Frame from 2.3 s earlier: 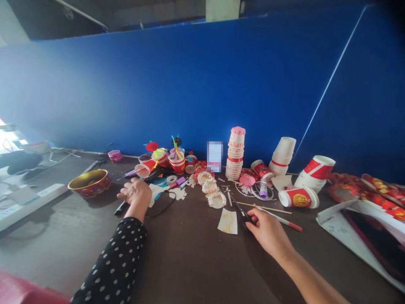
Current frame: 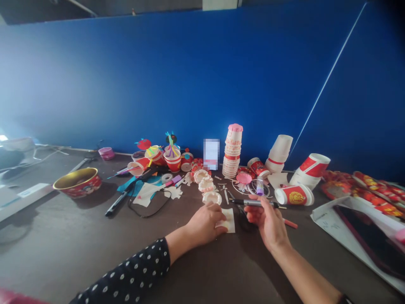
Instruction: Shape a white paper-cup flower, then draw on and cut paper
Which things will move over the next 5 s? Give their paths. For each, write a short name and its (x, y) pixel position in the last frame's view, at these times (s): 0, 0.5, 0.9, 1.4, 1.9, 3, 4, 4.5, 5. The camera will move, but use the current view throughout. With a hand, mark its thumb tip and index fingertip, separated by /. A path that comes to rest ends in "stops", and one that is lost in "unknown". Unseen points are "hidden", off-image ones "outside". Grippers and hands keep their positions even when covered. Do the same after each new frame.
silver marker with black cap: (253, 203) (250, 207) (246, 206) (246, 207) (246, 206) (246, 208) stops
left hand: (227, 230)/(227, 223) (232, 234)/(233, 230) (233, 233)/(231, 232) (232, 233)/(230, 233) (233, 232)/(229, 234) (232, 232)/(231, 232) (232, 234)/(226, 231) stops
right hand: (261, 197)/(252, 197) (239, 205)/(238, 207) (235, 207)/(236, 212) (235, 207)/(236, 212) (235, 207)/(236, 212) (236, 210)/(238, 214) (237, 210)/(238, 215) (236, 214)/(238, 221) (235, 215)/(238, 222)

